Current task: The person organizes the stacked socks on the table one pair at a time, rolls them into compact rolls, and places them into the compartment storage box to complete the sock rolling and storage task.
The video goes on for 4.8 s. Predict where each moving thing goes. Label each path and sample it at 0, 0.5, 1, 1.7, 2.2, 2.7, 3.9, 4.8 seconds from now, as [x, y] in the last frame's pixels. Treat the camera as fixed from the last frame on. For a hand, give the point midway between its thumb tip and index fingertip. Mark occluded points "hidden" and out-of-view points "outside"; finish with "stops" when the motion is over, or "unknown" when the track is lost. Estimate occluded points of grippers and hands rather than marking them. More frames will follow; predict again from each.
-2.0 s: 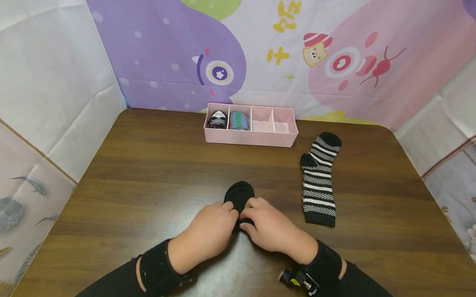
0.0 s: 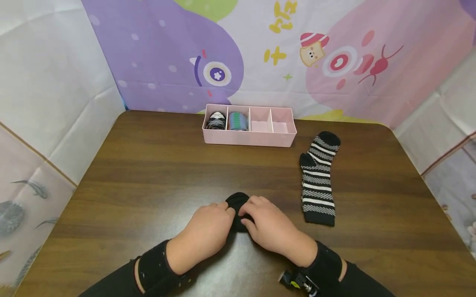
plain black socks: [238, 210] [238, 212] [238, 218] [241, 218] [241, 217] [239, 218] [238, 222] [237, 218]

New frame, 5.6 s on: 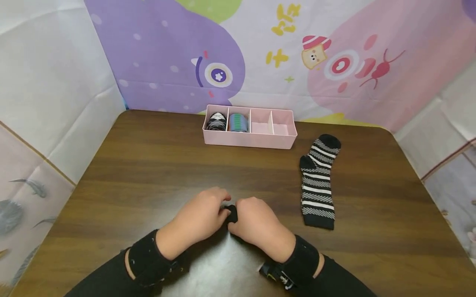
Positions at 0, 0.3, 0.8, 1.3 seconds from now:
left hand: [228, 202] [213, 156] [206, 124] [203, 126]

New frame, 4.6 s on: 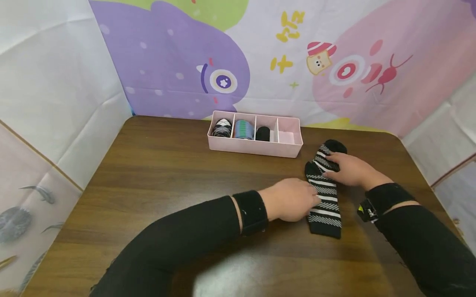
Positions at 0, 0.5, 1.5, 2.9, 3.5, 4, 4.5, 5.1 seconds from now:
black and white striped socks: [324, 186] [328, 188] [311, 222] [240, 218] stops
left hand: [307, 203] [309, 218] [291, 252] [243, 257] [241, 258] [245, 253] stops
right hand: [318, 165] [319, 164] [305, 187] [244, 184] [244, 223] [245, 226] [260, 259] [259, 260]

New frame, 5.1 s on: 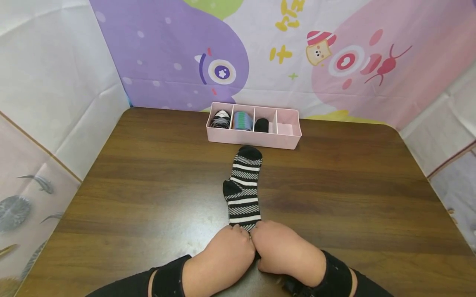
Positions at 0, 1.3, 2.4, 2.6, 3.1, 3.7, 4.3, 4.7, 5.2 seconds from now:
left hand: [242, 241] [243, 232] [237, 231] [236, 230] [238, 238] [235, 235] [237, 234] [237, 227] [234, 225]
right hand: [257, 249] [260, 235] [249, 232] [250, 232] [255, 234] [252, 238] [248, 228] [248, 233] [244, 224]

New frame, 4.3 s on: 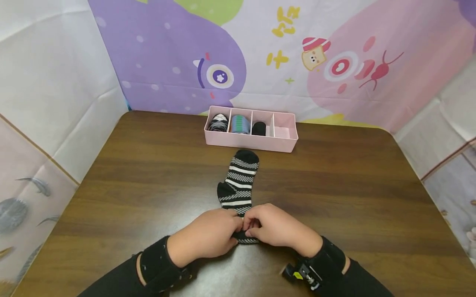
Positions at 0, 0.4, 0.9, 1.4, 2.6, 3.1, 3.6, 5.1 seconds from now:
left hand: [233, 235] [232, 228] [229, 226] [225, 225] [224, 219] [223, 215] [227, 217] [231, 216]
right hand: [244, 229] [243, 234] [239, 225] [240, 231] [235, 222] [237, 217] stops

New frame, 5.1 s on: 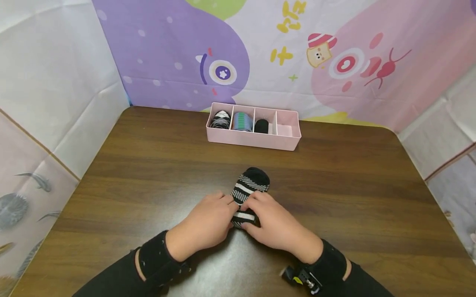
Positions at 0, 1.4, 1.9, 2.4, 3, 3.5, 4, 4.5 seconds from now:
black and white striped socks: [245, 200] [245, 203] [244, 213] [244, 215] [246, 212] stops
right hand: [239, 214] [245, 206] [240, 220] [243, 223] [241, 215] [241, 214] [239, 207] [244, 214]

